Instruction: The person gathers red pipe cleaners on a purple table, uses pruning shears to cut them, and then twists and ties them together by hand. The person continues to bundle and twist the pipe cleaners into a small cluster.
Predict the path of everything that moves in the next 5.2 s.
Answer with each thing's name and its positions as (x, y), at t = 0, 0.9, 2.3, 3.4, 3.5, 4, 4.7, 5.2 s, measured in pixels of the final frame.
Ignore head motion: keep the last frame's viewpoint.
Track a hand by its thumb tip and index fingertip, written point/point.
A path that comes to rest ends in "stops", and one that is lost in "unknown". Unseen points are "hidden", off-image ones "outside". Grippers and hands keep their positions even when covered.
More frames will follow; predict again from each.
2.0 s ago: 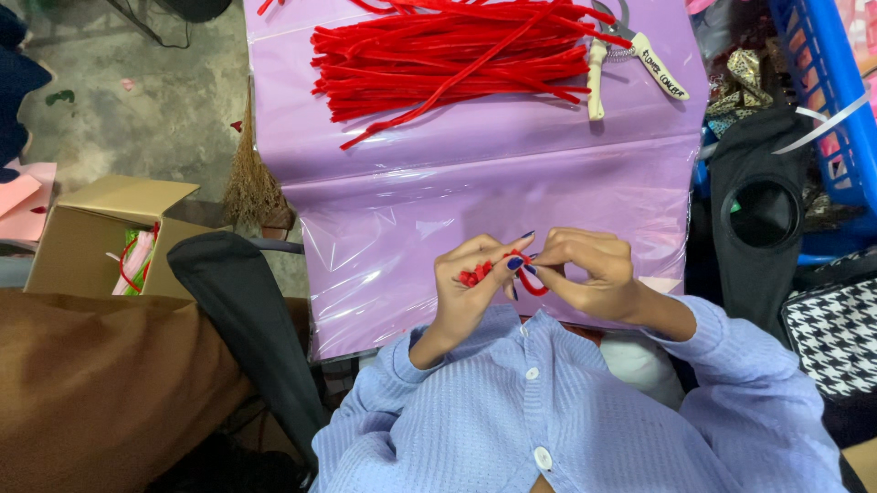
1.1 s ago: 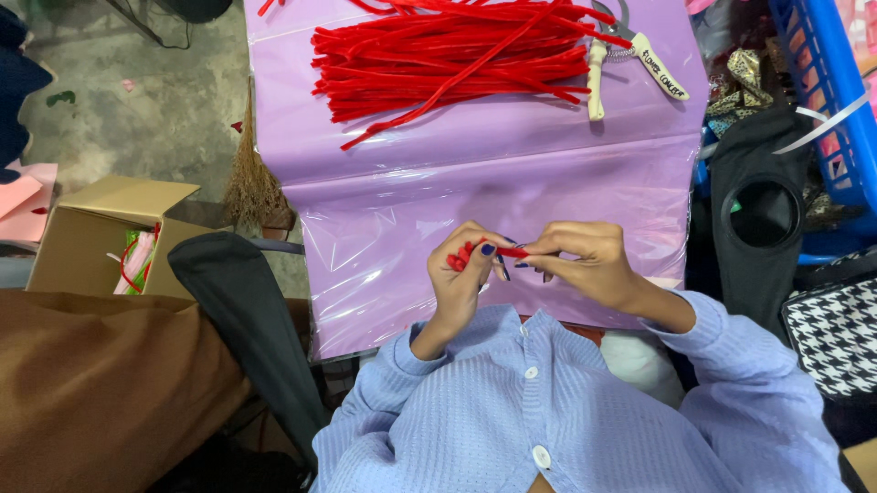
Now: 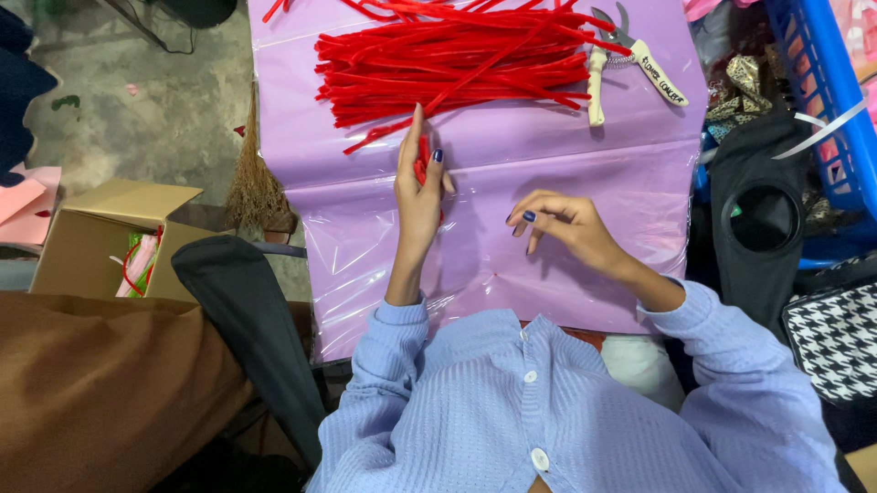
bunch of short folded red pipe cleaners: (423, 162) (425, 170) (444, 245) (467, 250) (466, 248) (473, 245) (486, 251) (474, 242)
long red pipe cleaner: (455, 85) (464, 85) (554, 231) (516, 278) (515, 274) (513, 235) (518, 254) (513, 242)
left hand: (434, 154)/(416, 109) (438, 145)/(416, 110) (439, 214)/(428, 190) (507, 232)/(507, 227) (505, 231)/(506, 227) (507, 229)/(512, 220) (525, 239)/(525, 235) (494, 222)/(498, 228)
right hand: (528, 216)/(514, 225) (537, 195)/(520, 192) (595, 160)/(543, 190) (529, 254)/(519, 256) (529, 262)/(522, 268) (519, 241)/(521, 247) (519, 250)/(529, 255) (517, 248)/(516, 247)

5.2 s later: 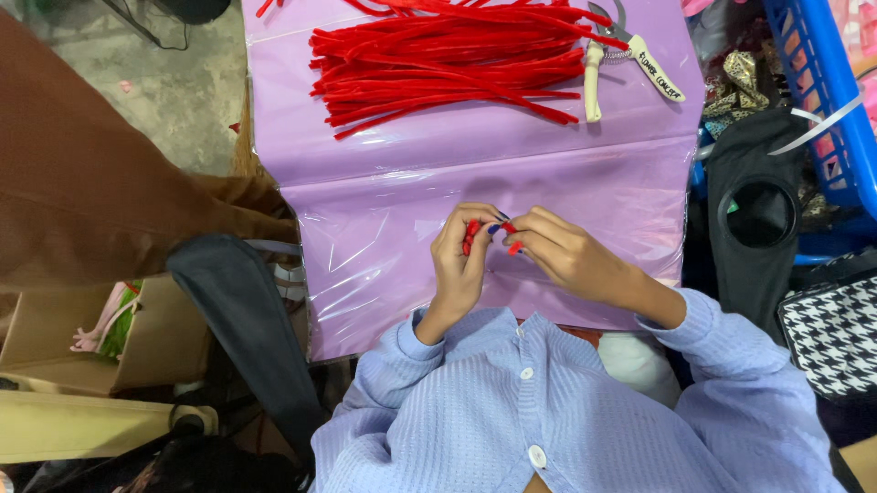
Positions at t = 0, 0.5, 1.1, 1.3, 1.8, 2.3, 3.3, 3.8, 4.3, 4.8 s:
bunch of short folded red pipe cleaners: (471, 238) (470, 240) (468, 242) (471, 245) (475, 248) (414, 239) (410, 244) (412, 249) (418, 255) (422, 259)
long red pipe cleaner: (511, 238) (529, 244) (525, 236) (517, 236) (516, 237) (467, 219) stops
left hand: (491, 219)/(495, 224) (504, 224)/(507, 222) (505, 227)/(505, 219) (507, 228)/(511, 216) (510, 233)/(515, 224) (410, 199)/(410, 206) (390, 203)/(391, 214) (388, 215)/(393, 222) (390, 217)/(393, 227) (396, 222)/(396, 230)
right hand: (515, 244)/(514, 244) (519, 240)/(526, 260) (519, 238)/(524, 267) (515, 246)/(524, 275) (521, 250)/(531, 278) (526, 242)/(513, 232) (524, 228)/(524, 225) (516, 232)/(517, 213) (520, 228)/(522, 215) (530, 219)/(529, 213)

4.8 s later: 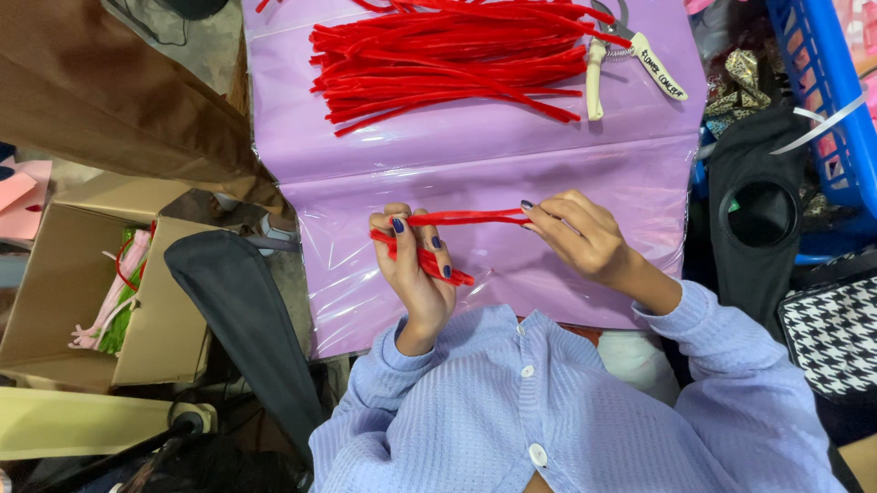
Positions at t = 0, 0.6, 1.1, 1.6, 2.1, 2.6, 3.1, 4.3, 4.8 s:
bunch of short folded red pipe cleaners: (422, 257) (415, 266) (476, 262) (489, 266) (480, 264) (478, 271) (481, 283) (478, 261) (470, 250)
long red pipe cleaner: (467, 218) (461, 237) (462, 226) (453, 246) (454, 239) (453, 251) (462, 265) (461, 217) (470, 204)
left hand: (396, 221)/(397, 229) (386, 230)/(388, 238) (518, 251)/(511, 229) (520, 246)/(531, 238) (523, 252)/(524, 239) (526, 257)/(521, 252) (508, 252)/(521, 253) (510, 246)/(511, 248) (510, 241)/(513, 236)
right hand: (531, 218)/(530, 212) (534, 241)/(531, 245) (529, 248)/(529, 254) (528, 252)/(529, 254) (535, 247)/(534, 254) (531, 254)/(529, 257) (530, 257)/(530, 258) (521, 261)/(522, 255) (532, 242)/(526, 235)

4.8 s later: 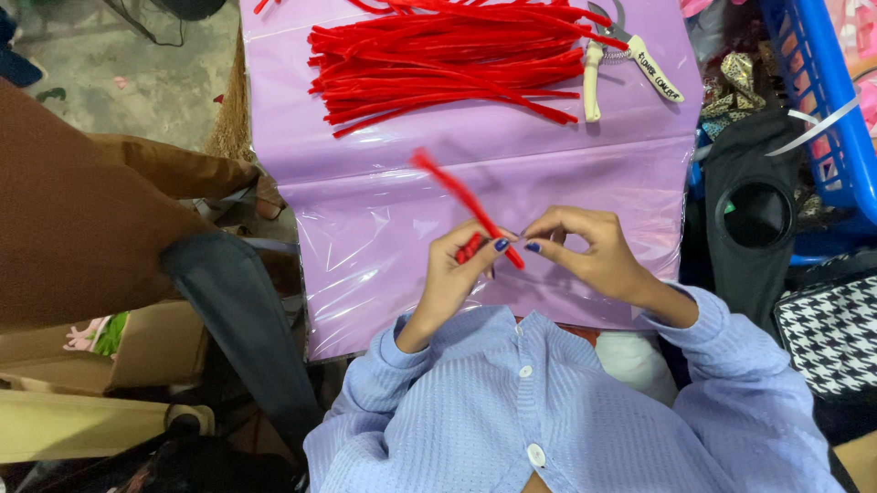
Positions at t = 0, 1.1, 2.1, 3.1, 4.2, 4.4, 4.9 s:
bunch of short folded red pipe cleaners: (469, 251) (477, 255) (467, 233) (477, 241) (439, 236) (432, 239) (451, 255)
long red pipe cleaner: (469, 204) (430, 206) (454, 202) (462, 213) (429, 201) (423, 199) (430, 203)
left hand: (509, 242)/(511, 237) (460, 213)/(461, 208) (499, 223)/(502, 213) (505, 227)/(505, 230) (470, 212)/(471, 205) (459, 210)/(462, 205) (438, 206)/(452, 204)
right hand: (530, 242)/(524, 236) (510, 246)/(512, 241) (573, 205)/(588, 193) (558, 225)/(545, 222) (534, 235)/(509, 216) (529, 235)/(506, 221) (489, 278)/(479, 263)

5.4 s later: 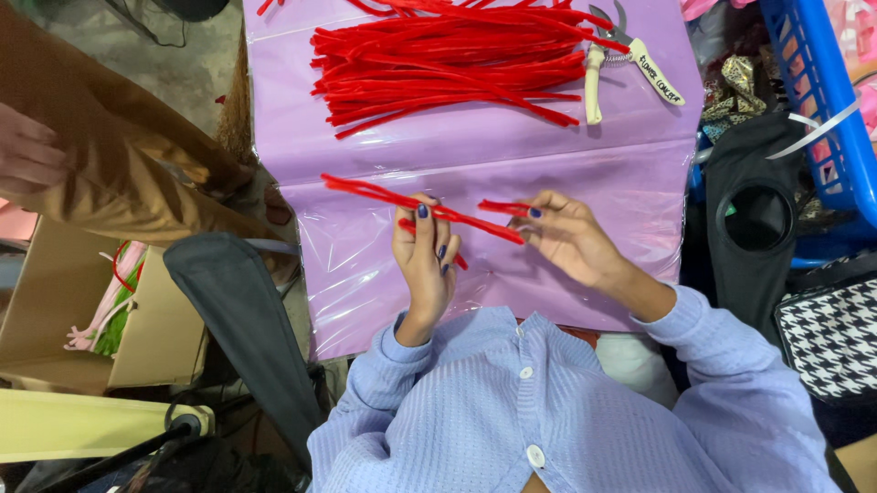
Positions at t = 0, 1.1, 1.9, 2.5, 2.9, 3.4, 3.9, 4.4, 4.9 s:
bunch of short folded red pipe cleaners: (430, 240) (481, 246) (464, 238) (448, 233) (466, 247) (475, 250) (471, 247) (480, 249) (466, 244)
long red pipe cleaner: (411, 203) (477, 200) (460, 200) (452, 200) (455, 189) (460, 197) (480, 184) (490, 175) (461, 182)
left hand: (421, 207)/(431, 207) (512, 230)/(523, 224) (503, 225)/(508, 215) (474, 220)/(486, 225) (514, 242)/(508, 221) (505, 237)/(503, 230) (518, 258)/(515, 230) (521, 244)/(522, 229) (501, 223)/(509, 225)
right hand: (535, 214)/(533, 206) (525, 244)/(523, 242) (518, 242)/(515, 238) (528, 250)/(548, 270) (523, 250)/(541, 269) (529, 230)/(512, 222) (527, 241)/(526, 240) (530, 240)/(546, 259) (524, 241)/(530, 251)

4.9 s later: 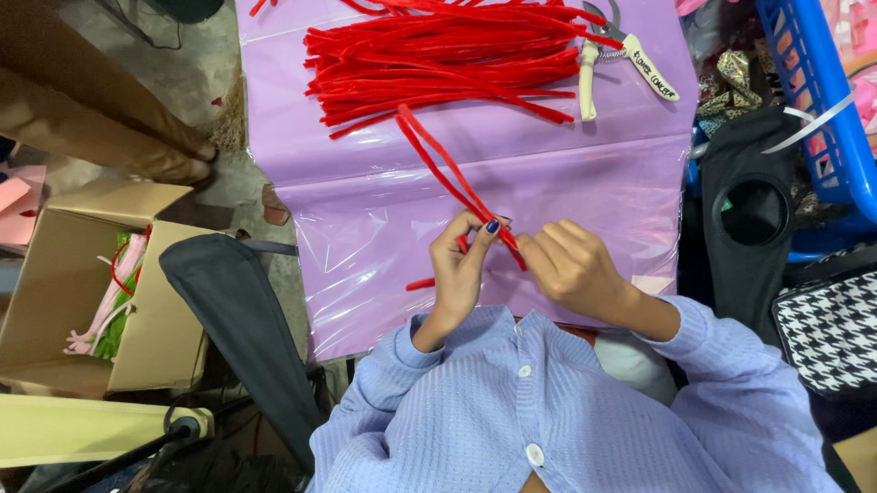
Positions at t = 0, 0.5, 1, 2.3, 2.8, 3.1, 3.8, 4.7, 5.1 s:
bunch of short folded red pipe cleaners: (463, 244) (437, 222) (459, 231) hidden hidden hidden hidden hidden hidden
long red pipe cleaner: (456, 182) (429, 173) (440, 189) (526, 164) (540, 156) (570, 164) (561, 152) (556, 165) (563, 178)
left hand: (497, 223)/(506, 224) (461, 199)/(469, 199) (469, 215)/(476, 210) (521, 241)/(526, 215) (526, 226)/(535, 208) (538, 227)/(551, 217) (536, 227)/(549, 212) (512, 241)/(546, 203) (525, 240)/(535, 202)
right hand: (520, 240)/(527, 250) (501, 260)/(514, 266) (493, 272)/(489, 270) (593, 213)/(599, 208) (581, 219)/(591, 216) (573, 221)/(582, 213) (569, 194)/(565, 168) (538, 224)/(542, 213) (549, 203)/(538, 201)

